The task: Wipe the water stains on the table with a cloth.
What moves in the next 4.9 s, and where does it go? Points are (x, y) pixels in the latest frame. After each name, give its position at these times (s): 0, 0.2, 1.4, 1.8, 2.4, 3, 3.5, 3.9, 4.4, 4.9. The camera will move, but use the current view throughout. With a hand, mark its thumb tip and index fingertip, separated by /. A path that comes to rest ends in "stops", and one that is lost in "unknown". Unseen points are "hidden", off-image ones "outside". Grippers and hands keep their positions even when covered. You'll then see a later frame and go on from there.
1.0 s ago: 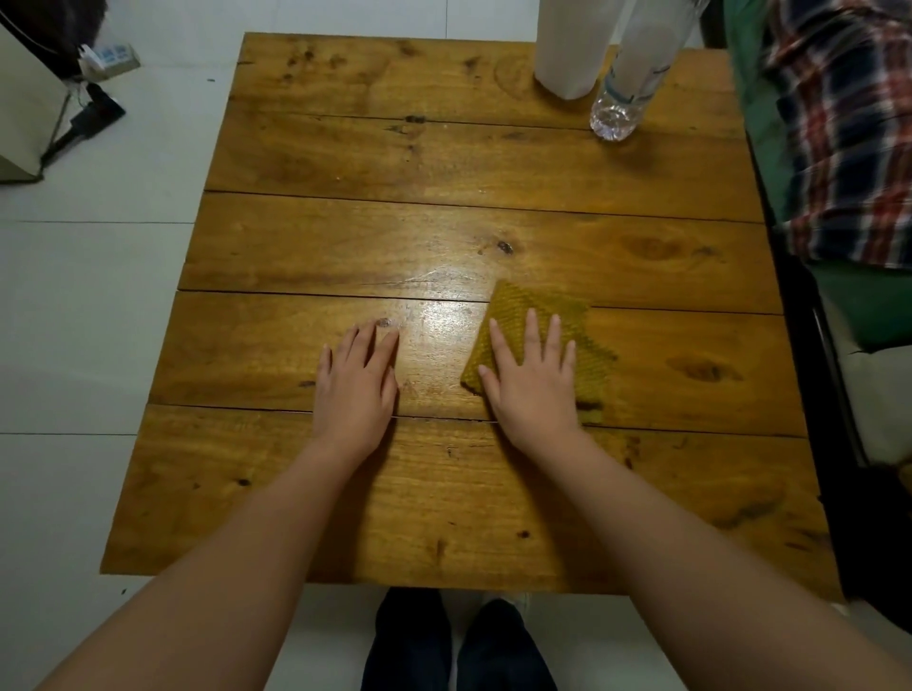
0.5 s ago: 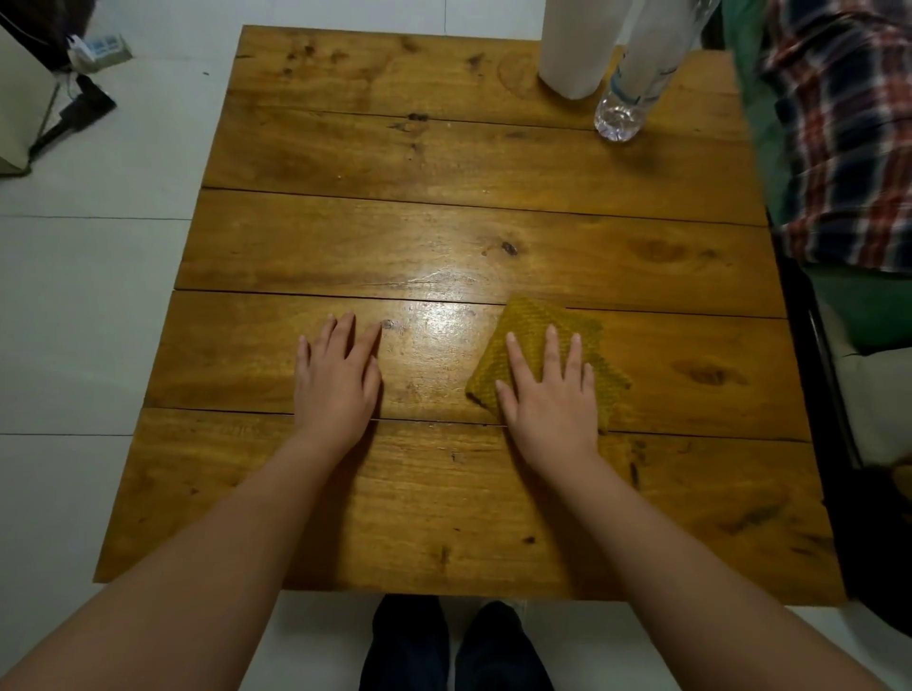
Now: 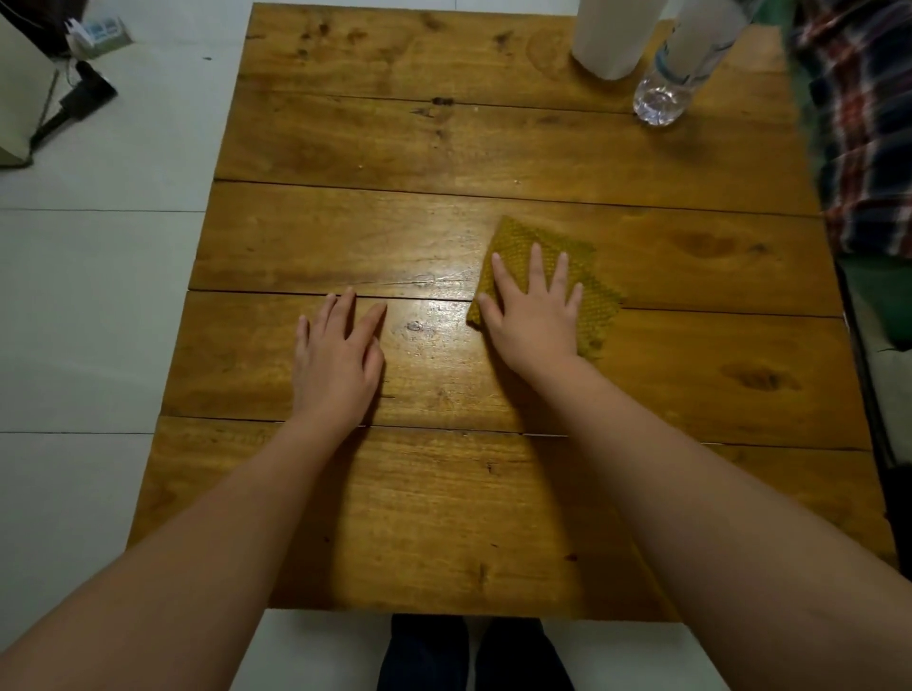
mustard yellow cloth: (543, 288) (501, 298) (454, 347) (539, 372) (469, 416) (652, 423) (654, 348) (647, 353) stops
left hand: (372, 335)/(377, 296) (371, 333)/(378, 295) (362, 319)/(368, 283) (379, 354)/(382, 312) (379, 373)/(382, 329) (446, 373)/(445, 329) (456, 355)/(449, 313) (508, 337)/(494, 306) (609, 354)/(579, 352) (590, 347)/(580, 346)
right hand: (480, 290)/(497, 247) (442, 313)/(451, 264) (392, 368)/(399, 310) (486, 389)/(503, 332) (410, 446)/(411, 383) (602, 437)/(622, 379) (599, 358)/(612, 305) (665, 343)/(667, 297) (686, 339)/(699, 319) (682, 308)/(682, 303)

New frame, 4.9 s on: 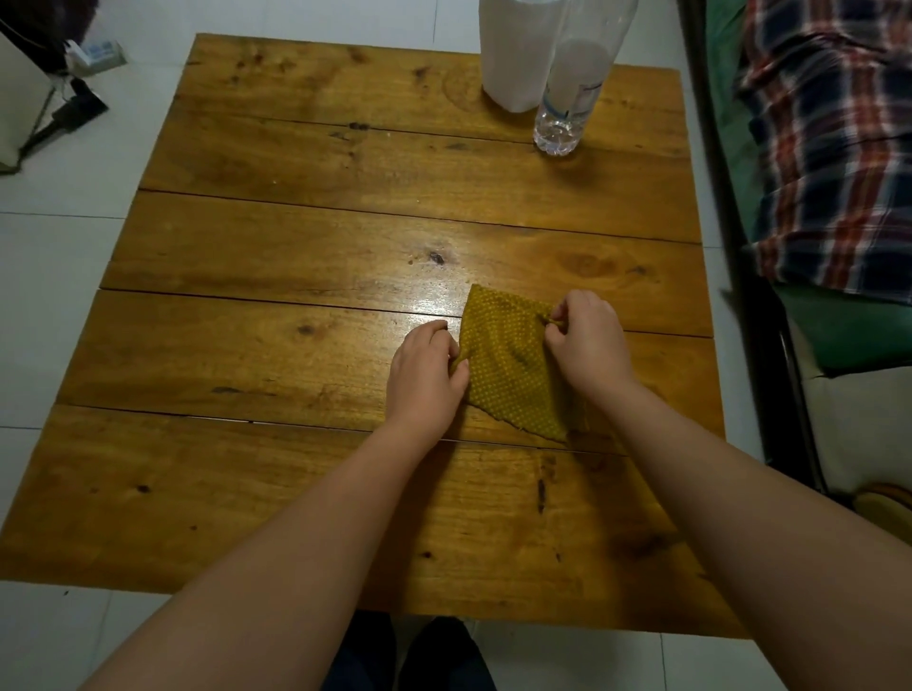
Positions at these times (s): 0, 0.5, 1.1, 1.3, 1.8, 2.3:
mustard yellow cloth: (516, 359) (487, 351) (368, 267) (305, 221) (249, 131) (253, 110)
left hand: (464, 356)/(457, 354) (431, 336)/(428, 338) (308, 263)/(304, 265) (249, 222)/(243, 223) (196, 129)/(188, 130) (193, 109)/(194, 109)
right hand: (551, 322)/(552, 318) (529, 312)/(534, 307) (424, 222)/(419, 216) (359, 173)/(352, 170) (284, 81)/(280, 80) (282, 62)/(277, 60)

